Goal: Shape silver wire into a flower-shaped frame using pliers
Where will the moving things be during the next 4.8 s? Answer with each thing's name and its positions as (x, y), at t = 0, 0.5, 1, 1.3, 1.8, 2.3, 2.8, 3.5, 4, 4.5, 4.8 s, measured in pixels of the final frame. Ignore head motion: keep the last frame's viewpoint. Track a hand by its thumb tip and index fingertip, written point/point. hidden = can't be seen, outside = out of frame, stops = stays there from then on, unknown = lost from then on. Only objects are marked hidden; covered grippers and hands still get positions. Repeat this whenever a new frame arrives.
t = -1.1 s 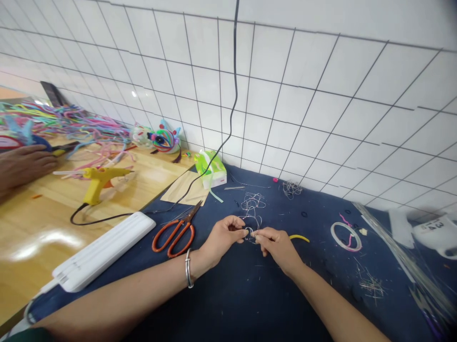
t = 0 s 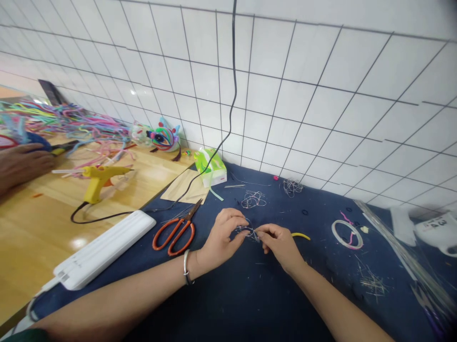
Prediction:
looped silver wire flower frame: (250, 232) (248, 238) (245, 245) (246, 245) (247, 249) (247, 250) (246, 249) (245, 247) stops
left hand: (245, 231)/(249, 223) (250, 232)/(252, 232) (250, 238)/(244, 238) (250, 243)/(246, 241) (252, 238)/(253, 239) (253, 238)/(254, 237) (253, 237)/(252, 237) (251, 233)/(250, 233) stops
right hand: (260, 233)/(257, 233) (260, 233)/(255, 233) (259, 239)/(254, 240) (259, 239)/(255, 242) (259, 240)/(256, 245) (261, 241)/(256, 246) (261, 240)/(257, 244) (263, 236)/(258, 238) (264, 233)/(258, 234) (261, 232)/(256, 232) (259, 234)/(258, 228)

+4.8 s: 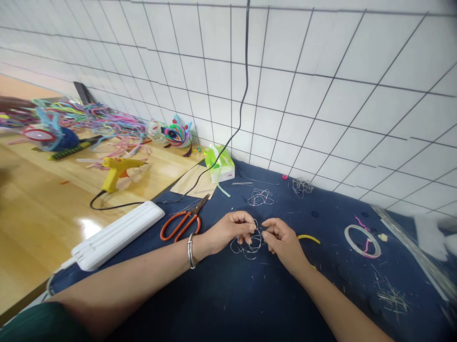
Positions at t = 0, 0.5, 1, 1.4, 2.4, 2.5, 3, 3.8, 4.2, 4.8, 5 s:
looped silver wire flower frame: (248, 241) (249, 246) (250, 245) (250, 247) (250, 253) (249, 253) (248, 251) (246, 250) (248, 248) (252, 246) (259, 241)
left hand: (256, 227)/(255, 228) (258, 233)/(257, 233) (256, 229)/(257, 234) (256, 228)/(257, 231) (258, 233)/(258, 236) (258, 233)/(257, 237) (257, 233)/(258, 239) (256, 235)/(257, 239) (255, 232)/(257, 237) (255, 234)/(259, 235) (254, 237)/(258, 240)
right hand: (265, 233)/(264, 227) (266, 234)/(261, 235) (267, 234)/(262, 235) (267, 234)/(262, 236) (265, 239)/(261, 242) (265, 238)/(261, 242) (267, 236)/(261, 238) (268, 242)/(259, 240) (269, 232)/(265, 231) (269, 232)/(266, 232) (271, 230)/(269, 229)

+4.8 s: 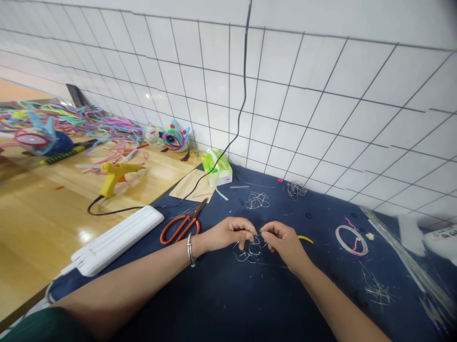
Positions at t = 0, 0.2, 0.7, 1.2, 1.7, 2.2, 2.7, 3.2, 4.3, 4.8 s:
looped silver wire flower frame: (250, 247) (257, 242) (259, 235) (258, 227) (259, 227) (259, 232) (261, 229) (260, 237) stops
yellow-handled pliers: (303, 238) (303, 238) (303, 238) (303, 238) (303, 238) (303, 238) (289, 244) (298, 249) (269, 259) (268, 260)
left hand: (253, 235)/(256, 236) (252, 238)/(256, 241) (249, 243)/(255, 250) (248, 242)/(255, 250) (252, 246)/(253, 246) (254, 241)/(256, 241) (251, 235)/(252, 237) (252, 237)/(253, 241) stops
right hand: (265, 233)/(262, 233) (268, 232)/(265, 230) (268, 232)/(266, 229) (269, 233)/(267, 233) (265, 237)/(263, 237) (263, 237)/(261, 238) (287, 249)/(289, 232) (299, 255)/(296, 246) (271, 261)/(271, 253) (270, 263)/(269, 254)

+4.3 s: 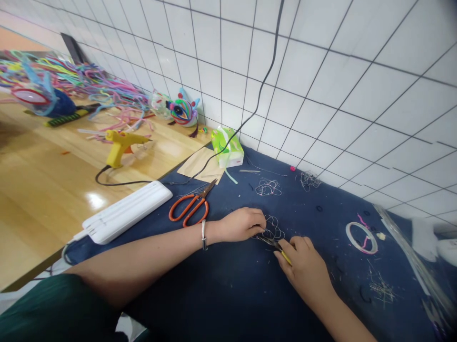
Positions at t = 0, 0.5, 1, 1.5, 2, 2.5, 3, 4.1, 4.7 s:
left hand: (263, 228)/(265, 232) (262, 229)/(265, 233) (263, 231)/(266, 234) (257, 236)/(262, 236) (258, 236)/(262, 236) (260, 230)/(262, 236) stops

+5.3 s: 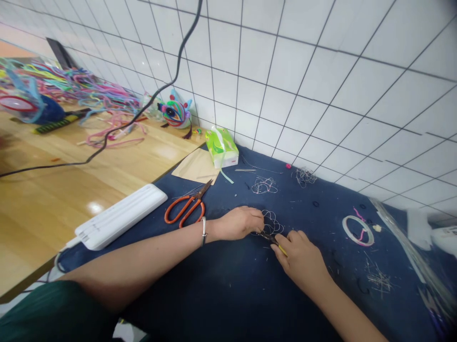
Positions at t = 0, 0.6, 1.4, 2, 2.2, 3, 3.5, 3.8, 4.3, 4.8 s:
looped silver wire flower frame: (269, 224) (269, 224) (269, 224) (269, 223) (269, 223) (269, 223) (269, 225) (270, 210) (261, 211) (264, 217)
yellow-handled pliers: (278, 245) (280, 245) (280, 244) (280, 243) (279, 243) (277, 242) (276, 243) (289, 240) (295, 241) (291, 238)
left hand: (258, 227)/(260, 233) (260, 226)/(261, 232) (261, 227)/(261, 232) (259, 226)/(261, 231) (259, 225)/(261, 231) (257, 227)/(260, 232) (258, 226)/(260, 232) (257, 215)/(262, 217) (261, 213)/(262, 216) (265, 219)/(265, 222)
right hand: (278, 245)/(278, 241) (279, 246)/(279, 242) (278, 245)/(279, 241) (279, 244)/(279, 240) (279, 245)/(279, 240) (276, 248)/(278, 240) (275, 248)/(278, 242) (288, 245)/(288, 234) (291, 247)/(287, 236) (289, 243)/(286, 231)

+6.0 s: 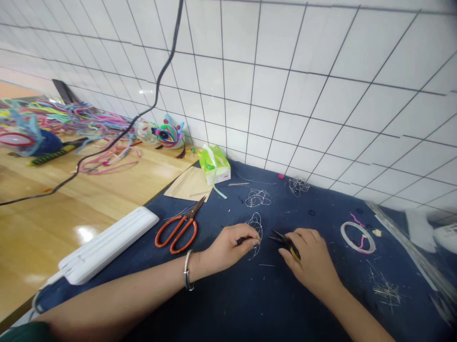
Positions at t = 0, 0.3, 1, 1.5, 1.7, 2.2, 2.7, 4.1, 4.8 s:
looped silver wire flower frame: (255, 233) (264, 234) (260, 236) (267, 233) (265, 233) (263, 236) (260, 239) (253, 259) (248, 258)
yellow-handled pliers: (289, 245) (302, 248) stops
left hand: (257, 241)/(260, 244) (258, 248)/(261, 250) (253, 242)/(252, 249) (253, 262)/(263, 261) (253, 266)/(264, 264) (256, 265)/(265, 266) (255, 240)/(254, 244) (252, 242)/(258, 238) (234, 246)/(240, 242)
right hand: (283, 249)/(285, 239) (261, 253)/(260, 259) (263, 255)/(263, 262) (267, 253)/(269, 255) (268, 252)/(270, 253) (265, 258)/(265, 256) (273, 246)/(273, 237) (275, 251)/(272, 240) (271, 246)/(267, 237)

